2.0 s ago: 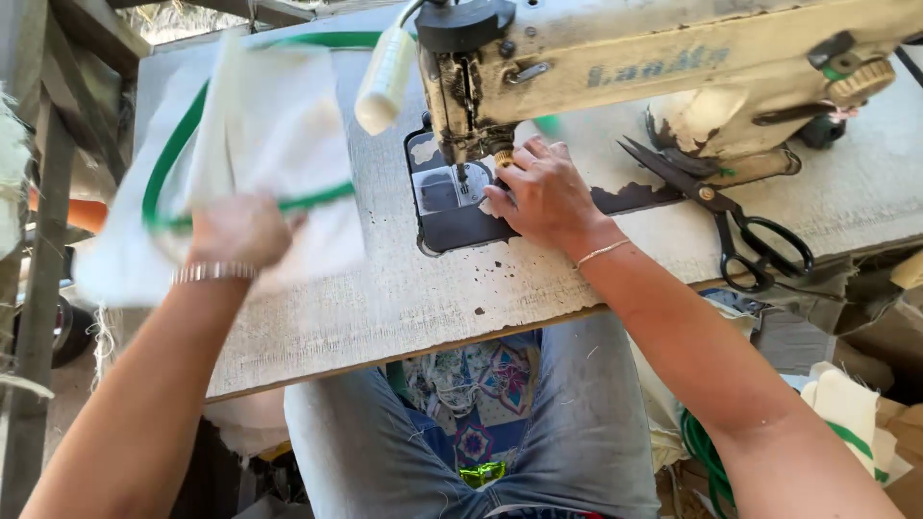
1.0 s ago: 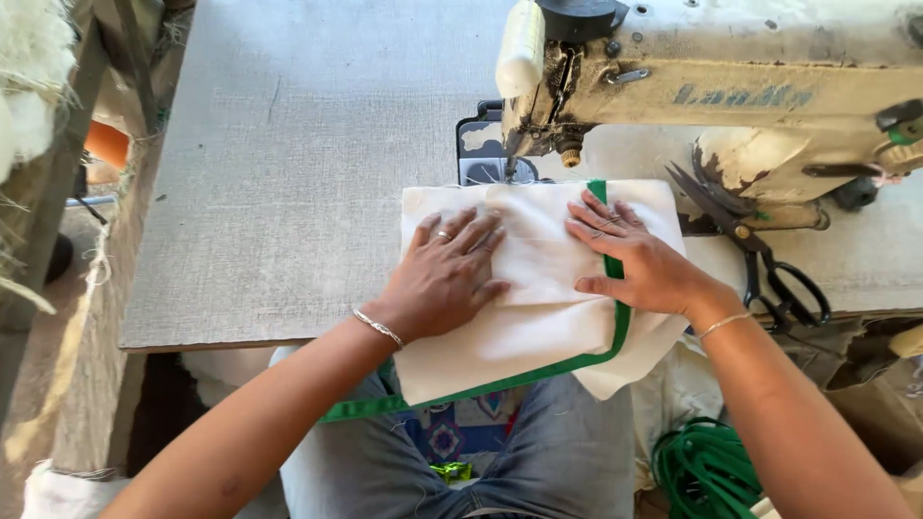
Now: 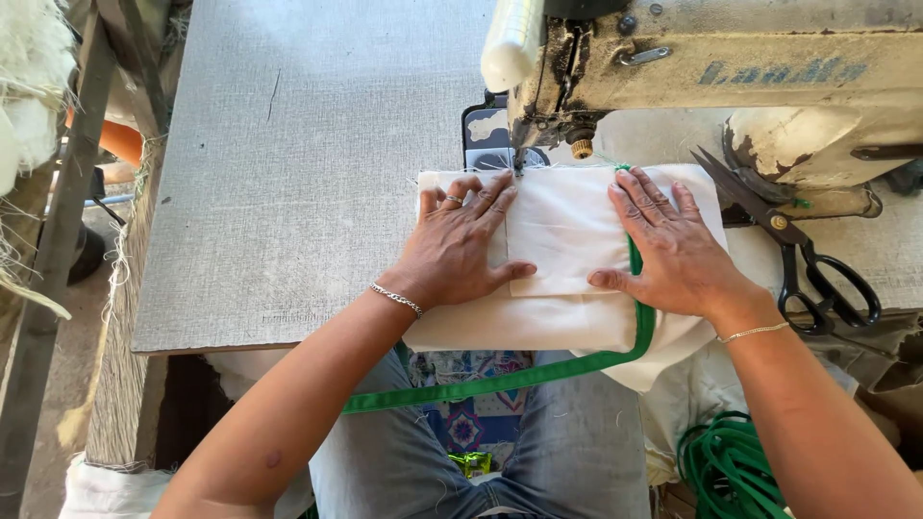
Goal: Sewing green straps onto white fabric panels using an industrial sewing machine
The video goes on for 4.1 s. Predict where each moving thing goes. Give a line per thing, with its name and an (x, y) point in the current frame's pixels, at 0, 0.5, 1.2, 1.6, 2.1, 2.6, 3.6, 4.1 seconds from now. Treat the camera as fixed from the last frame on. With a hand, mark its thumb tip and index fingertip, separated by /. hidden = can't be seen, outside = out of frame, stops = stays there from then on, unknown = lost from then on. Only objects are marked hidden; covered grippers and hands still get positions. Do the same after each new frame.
white fabric panel: (562, 262) (563, 267) (561, 278) stops
green strap: (548, 373) (551, 374) (535, 451) outside (594, 513) outside (517, 454) (654, 518)
left hand: (533, 273)/(511, 190) (534, 267)/(514, 185) (510, 499)/(506, 473) outside outside outside (417, 202)/(447, 210) outside
right hand: (589, 288)/(613, 192) (592, 285)/(616, 192) (594, 282)/(600, 193) (660, 308)/(656, 288) outside/(620, 506) outside (518, 462)/(499, 451) outside/(460, 437)

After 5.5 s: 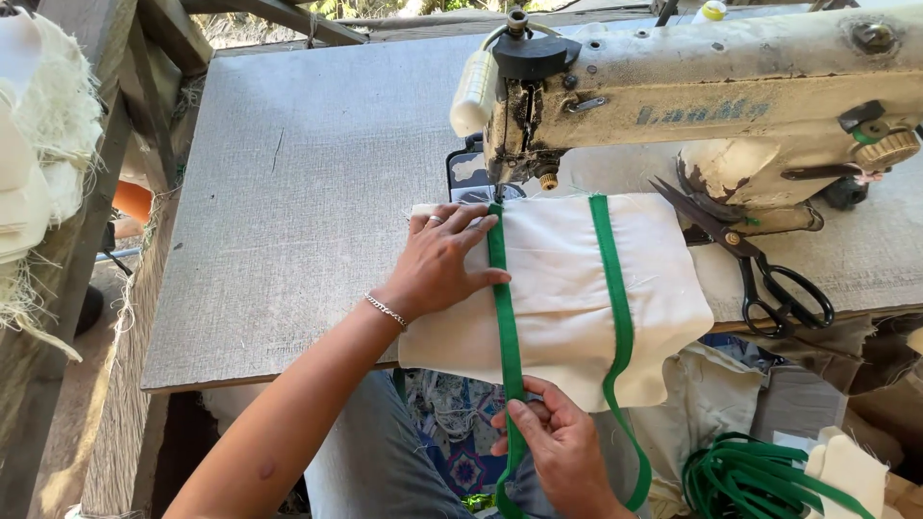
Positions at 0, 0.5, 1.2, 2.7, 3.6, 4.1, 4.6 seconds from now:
green strap: (513, 396) (501, 403) (503, 398) (500, 409) (525, 401) (514, 380) (511, 366)
left hand: (507, 277)/(494, 218) (510, 281)/(492, 220) (512, 277)/(494, 221) (520, 262)/(494, 213) (510, 365)/(516, 343) (495, 322)/(511, 296) (495, 333)/(506, 307)
right hand: (513, 405)/(507, 385) (529, 257)/(535, 208) (519, 291)/(515, 236) (522, 286)/(519, 246) (532, 348)/(512, 325) (519, 364)/(501, 339) (516, 376)/(502, 344)

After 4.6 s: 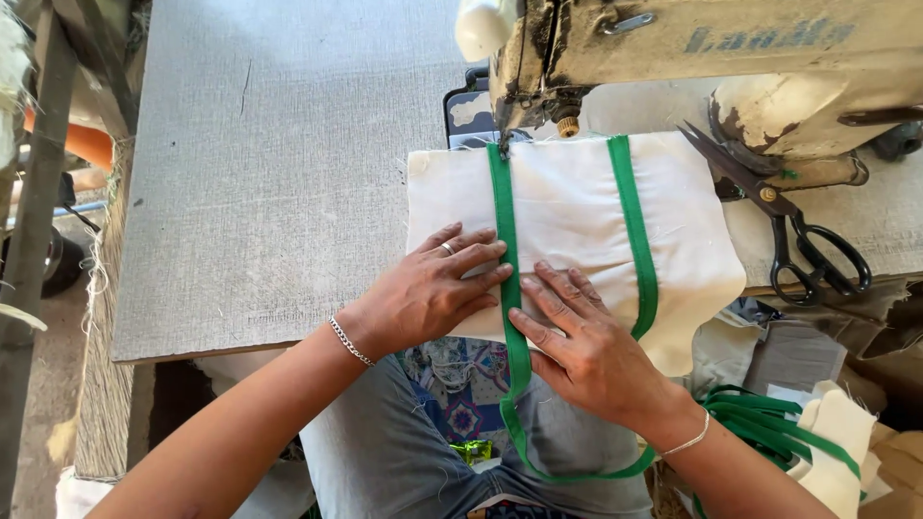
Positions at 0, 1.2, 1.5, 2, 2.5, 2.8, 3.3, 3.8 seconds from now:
white fabric panel: (570, 242) (569, 204) (571, 214) (572, 209) (571, 207) (568, 202) (547, 154) (544, 150)
green strap: (516, 339) (521, 315) (525, 332) (520, 321) (524, 308) (521, 293) (513, 242) (508, 248)
left hand: (499, 302)/(510, 274) (506, 256)/(517, 219) (512, 332)/(522, 293) (512, 318)/(524, 300) (515, 329)/(524, 308) (495, 313)/(515, 281) (484, 244)/(506, 212) (482, 285)/(506, 245)
right hand: (521, 349)/(506, 316) (505, 354)/(500, 300) (516, 383)/(511, 340) (522, 349)/(528, 311) (544, 359)/(529, 317) (542, 353)/(527, 314) (533, 288)/(517, 247) (539, 327)/(511, 278)

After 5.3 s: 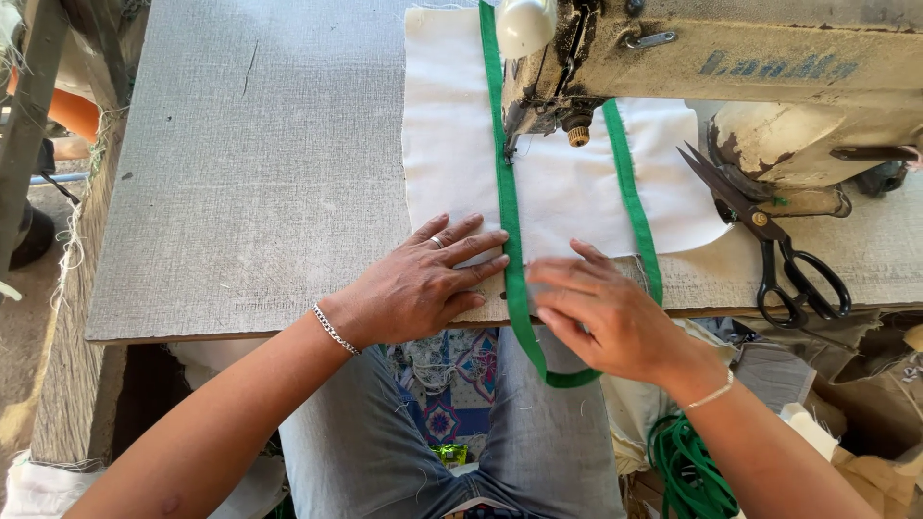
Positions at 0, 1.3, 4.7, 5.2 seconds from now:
white fabric panel: (555, 159) (540, 143) (449, 263) (453, 261)
green strap: (512, 252) (508, 217) (502, 196) (507, 193)
left hand: (483, 302)/(509, 263) (511, 99)/(523, 83) (516, 207)/(497, 142) (517, 203)/(496, 138)
right hand: (542, 317)/(529, 301) (513, 270)/(507, 227) unknown

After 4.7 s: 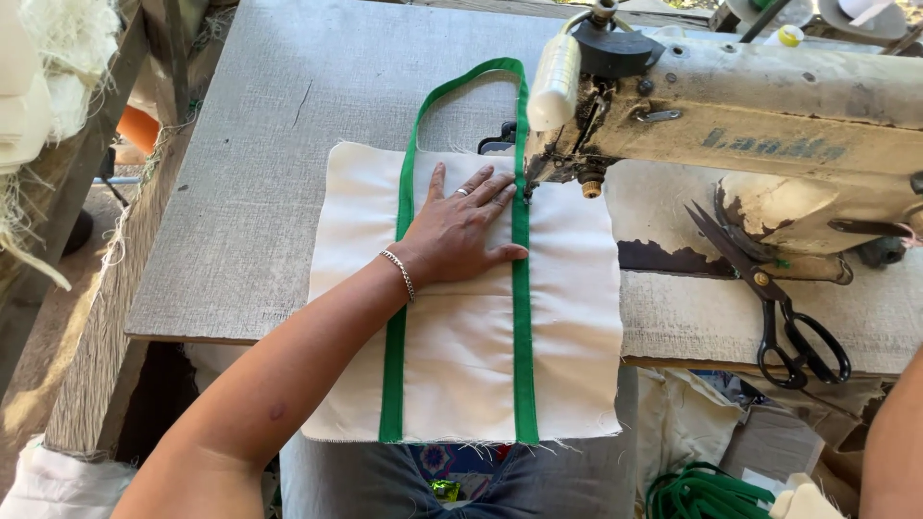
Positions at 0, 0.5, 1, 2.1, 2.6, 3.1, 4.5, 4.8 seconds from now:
white fabric panel: (464, 296) (470, 292) (469, 290) (472, 286) (470, 269) (473, 237) (477, 163) (484, 167)
green strap: (521, 238) (525, 248) (533, 264) (712, 243) (697, 197) (636, 208) (609, 93) (696, 175)
left hand: (533, 250)/(520, 188) (534, 246)/(519, 185) (533, 253)/(521, 185) (517, 361)/(539, 332) (518, 347)/(540, 324) (522, 360)/(536, 338) (512, 286)/(531, 265) (552, 206)/(543, 167)

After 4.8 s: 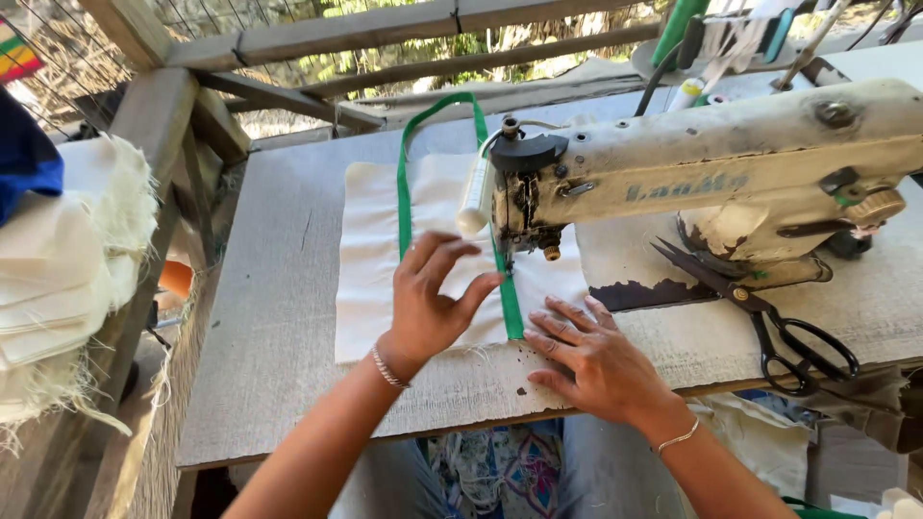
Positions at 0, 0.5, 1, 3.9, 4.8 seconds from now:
green strap: (505, 281) (540, 324) stops
left hand: (506, 282)/(489, 252) (502, 264)/(506, 276) (493, 462)/(489, 474) (420, 429)/(422, 480) (500, 276)/(501, 277)
right hand: (529, 378)/(523, 336) (549, 365)/(546, 332) (521, 273)/(511, 281) (735, 430)/(738, 366) (565, 263)/(580, 267)

